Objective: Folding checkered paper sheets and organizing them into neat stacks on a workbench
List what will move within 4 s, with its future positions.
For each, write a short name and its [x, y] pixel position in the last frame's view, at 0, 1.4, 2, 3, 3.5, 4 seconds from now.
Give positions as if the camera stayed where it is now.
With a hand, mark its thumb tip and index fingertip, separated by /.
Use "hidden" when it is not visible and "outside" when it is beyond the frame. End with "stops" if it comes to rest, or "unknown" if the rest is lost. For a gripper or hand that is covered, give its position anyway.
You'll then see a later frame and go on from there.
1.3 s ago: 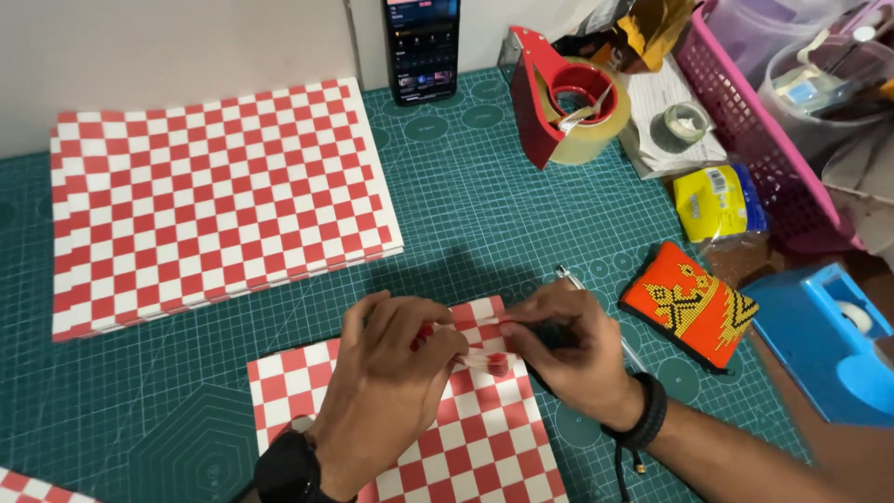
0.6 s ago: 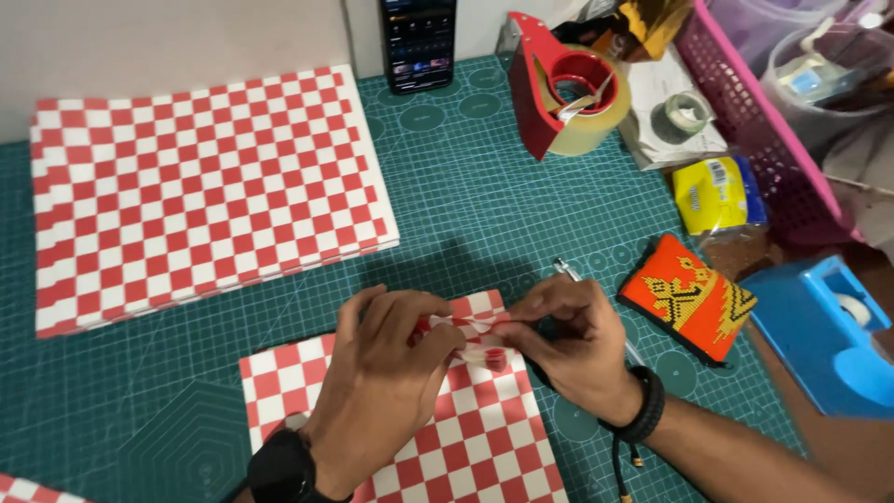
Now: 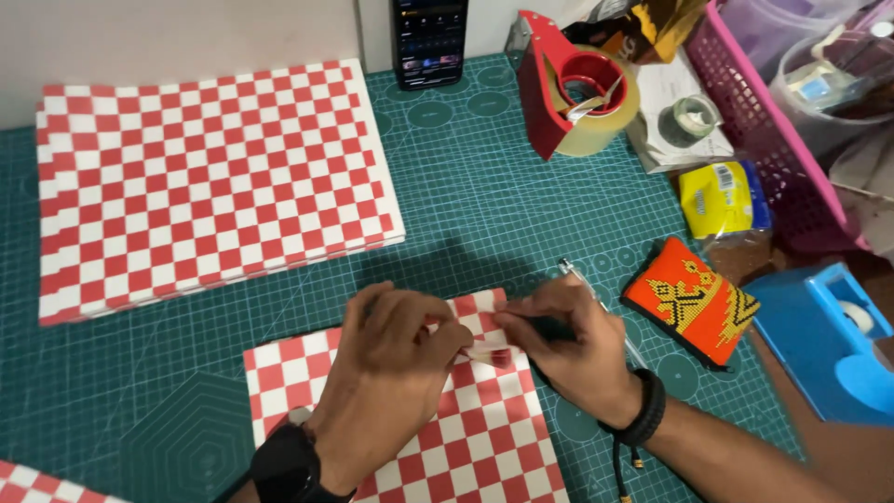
thin batch of red checkered sheets: [413, 442] [420, 438] [420, 442] [421, 498] outside outside
left hand: [429, 338]/[454, 345] [451, 341]/[458, 347] [450, 340]/[458, 344] [467, 374]/[479, 379] unknown
right hand: [500, 324]/[529, 308] [522, 327]/[552, 330] [513, 332]/[533, 327] [570, 391]/[587, 343] [501, 417]/[465, 368] outside

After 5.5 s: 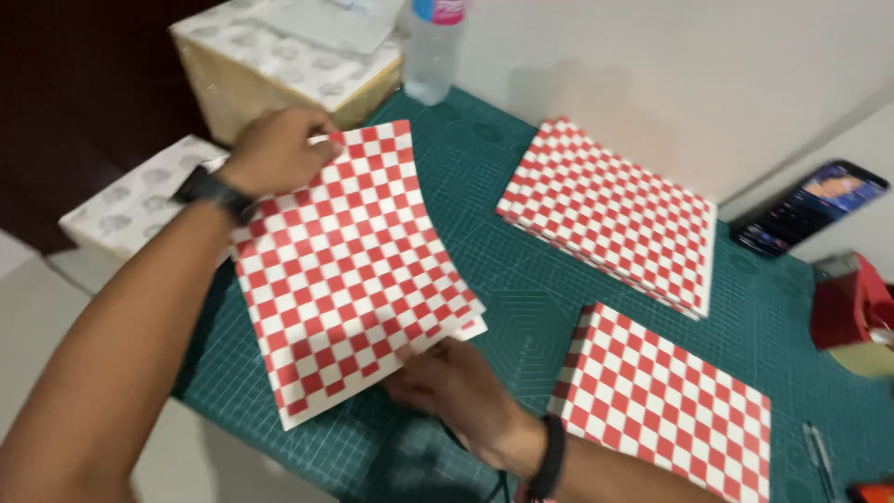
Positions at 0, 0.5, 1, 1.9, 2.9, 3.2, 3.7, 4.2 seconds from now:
stack of red checkered sheets: hidden [330, 243] [368, 197] [478, 170] [473, 231] [467, 230] [444, 146] [458, 156]
right hand: [398, 348]/[388, 344] [520, 262]/[521, 189] [566, 199]/[554, 196] [571, 211]/[567, 187] [533, 196]/[534, 173] [527, 179]/[533, 184] [548, 187]/[557, 159] [531, 221]/[562, 171]

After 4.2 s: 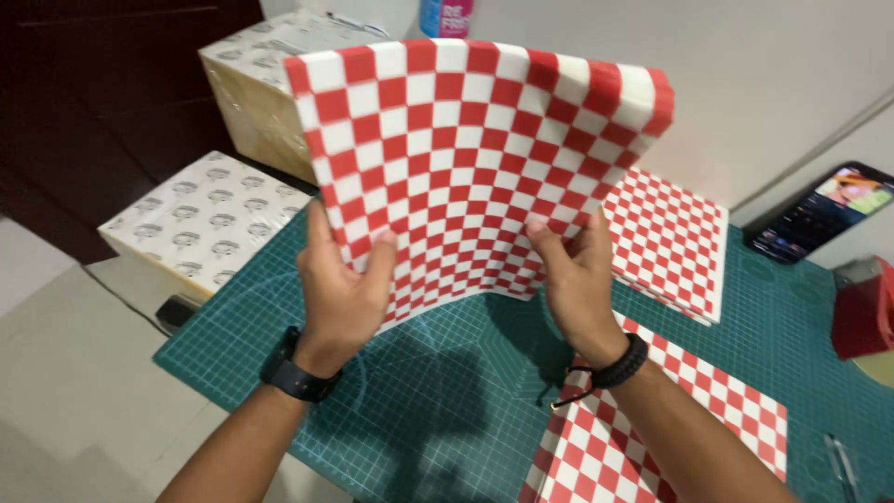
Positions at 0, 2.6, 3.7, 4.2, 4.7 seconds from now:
stack of red checkered sheets: [468, 168] [484, 156] [648, 159] [655, 194] [634, 207]
left hand: [381, 235]/[357, 206] [378, 188]/[357, 155] [533, 180]/[531, 194] [583, 201]/[574, 225] [584, 204]/[568, 225]
right hand: [532, 225]/[561, 177] [697, 198]/[696, 141] [779, 214]/[771, 198] [744, 221]/[734, 214] [711, 226]/[704, 221]

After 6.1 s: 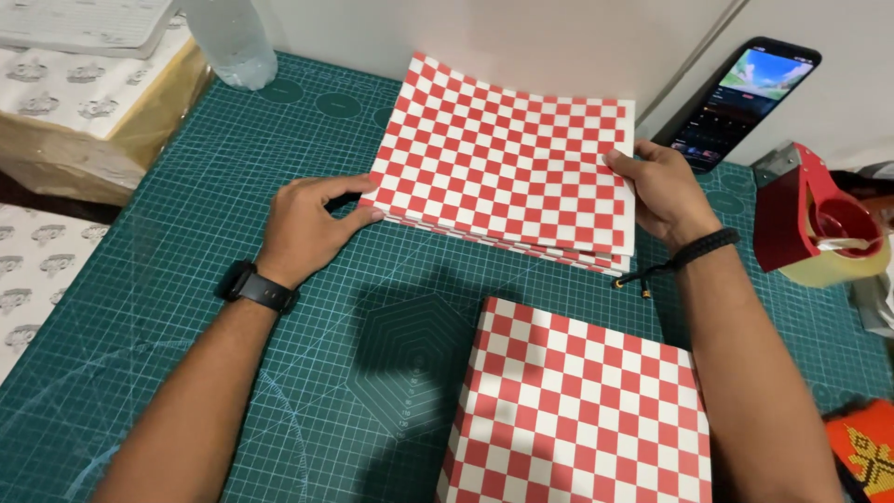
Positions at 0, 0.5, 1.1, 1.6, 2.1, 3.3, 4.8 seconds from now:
right hand: [605, 150]/[607, 146] [603, 142]/[637, 126] [592, 269]/[591, 222] [596, 262]/[593, 244] [590, 262]/[592, 248] [578, 264]/[585, 260] [589, 241]/[593, 238]

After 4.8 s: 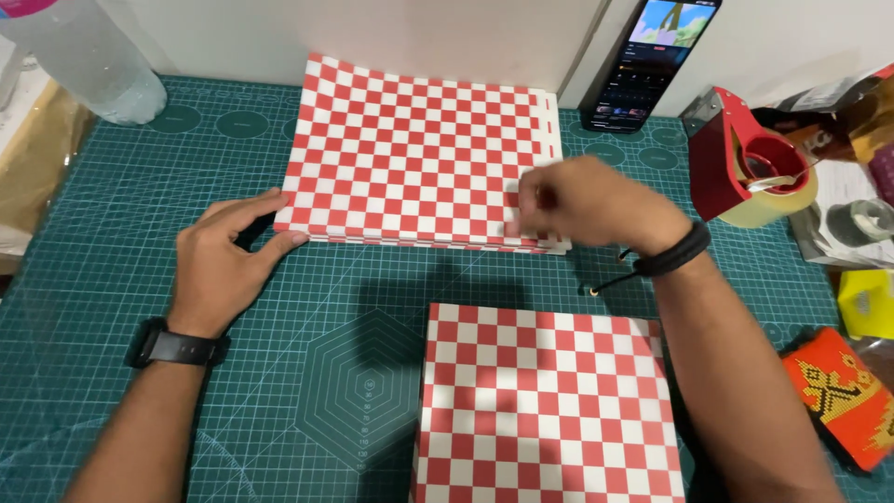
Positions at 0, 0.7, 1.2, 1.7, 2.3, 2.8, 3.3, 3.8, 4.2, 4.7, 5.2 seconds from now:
stack of red checkered sheets: [419, 156] [418, 159] [414, 158] [416, 158] [410, 158] [407, 159] [405, 160] [407, 161] [402, 158] stops
left hand: [301, 235]/[285, 200] [300, 240]/[287, 196] [298, 239]/[288, 197] [300, 239]/[286, 195] [301, 240]/[286, 196] [300, 243]/[284, 197] [299, 242]/[281, 194] [319, 242]/[306, 203] [348, 256]/[356, 231] [331, 246]/[341, 235] [311, 237]/[322, 226]
right hand: [521, 229]/[526, 224] [546, 174]/[546, 169] [545, 171]/[544, 169] [520, 213]/[534, 204] [510, 254]/[509, 229] [508, 249]/[507, 227] [508, 250]/[506, 227] [510, 250]/[507, 227] [509, 240]/[510, 226] [799, 84]/[802, 60] [865, 117]/[868, 112]

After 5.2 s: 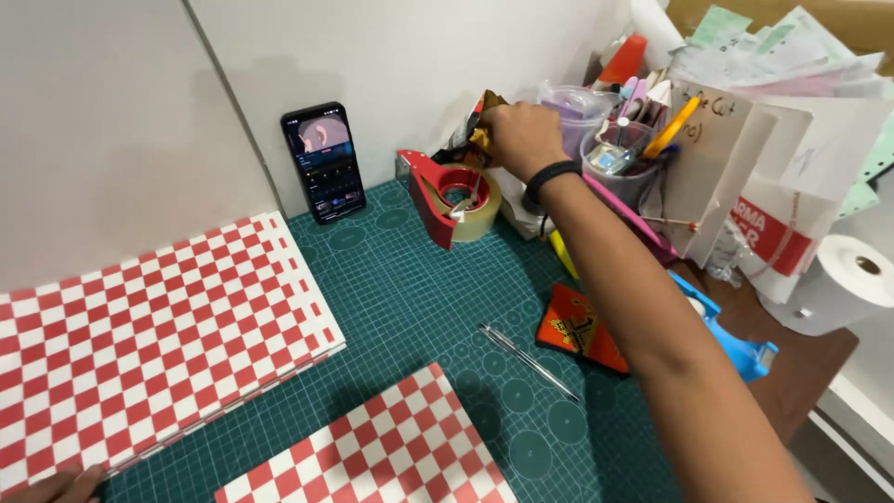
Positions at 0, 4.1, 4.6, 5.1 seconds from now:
left hand: [92, 474]/[99, 455] outside/[80, 472] outside/[82, 473] outside/[74, 472]

